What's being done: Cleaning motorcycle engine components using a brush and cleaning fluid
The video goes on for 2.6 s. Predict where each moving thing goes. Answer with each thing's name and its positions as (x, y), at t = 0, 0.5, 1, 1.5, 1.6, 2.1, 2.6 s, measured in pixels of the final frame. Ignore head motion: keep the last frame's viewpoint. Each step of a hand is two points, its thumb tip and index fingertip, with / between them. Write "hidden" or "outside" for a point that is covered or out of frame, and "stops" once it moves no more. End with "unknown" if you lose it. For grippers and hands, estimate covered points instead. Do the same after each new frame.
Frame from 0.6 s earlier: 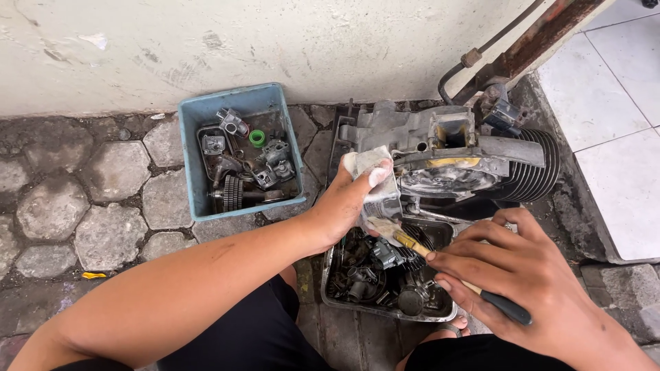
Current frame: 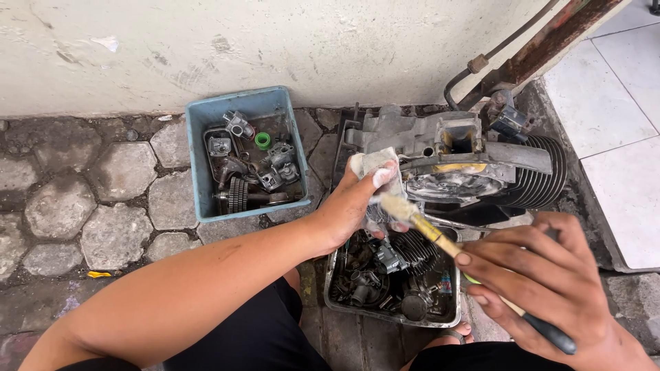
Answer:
square finned metal engine cover: (383, 191) (388, 188) (399, 191) (387, 182) stops
wooden paintbrush with black-tipped handle: (469, 268) (483, 271) (542, 218) (524, 236) (513, 236) (528, 237) (538, 234)
left hand: (388, 170)/(385, 164) (398, 177)/(396, 166) (400, 195)/(401, 170) (374, 160)/(401, 169) (375, 161)/(405, 169) (376, 164)/(391, 171) (374, 167)/(389, 173)
right hand: (467, 288)/(458, 266) (481, 289)/(469, 270) (557, 226)/(540, 217) (521, 256)/(510, 239) (518, 255)/(508, 235) (534, 248)/(524, 229) (544, 249)/(530, 223)

